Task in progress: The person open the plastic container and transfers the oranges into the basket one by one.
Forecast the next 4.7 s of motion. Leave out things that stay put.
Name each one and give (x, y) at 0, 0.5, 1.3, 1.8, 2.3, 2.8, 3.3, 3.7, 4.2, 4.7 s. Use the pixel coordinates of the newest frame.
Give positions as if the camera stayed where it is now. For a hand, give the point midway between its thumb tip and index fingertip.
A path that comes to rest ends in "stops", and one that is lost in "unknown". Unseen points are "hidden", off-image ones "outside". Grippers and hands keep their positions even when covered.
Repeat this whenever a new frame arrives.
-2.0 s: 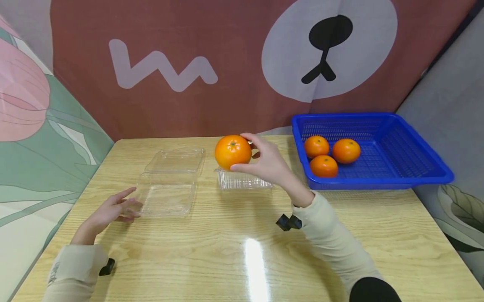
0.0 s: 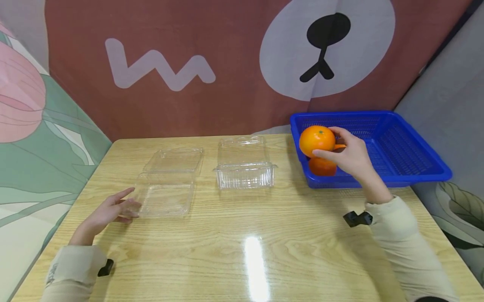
orange: (317, 142) (340, 145) (359, 152) (358, 159) (354, 164) stops
left hand: (134, 194) (134, 194) (134, 194) (134, 193) (134, 194) (134, 193) (134, 194) (134, 194) (133, 192) (129, 185)
right hand: (324, 140) (348, 142) (367, 150) (365, 156) (359, 162) (359, 166) (362, 165) (367, 159) (371, 149) (363, 147)

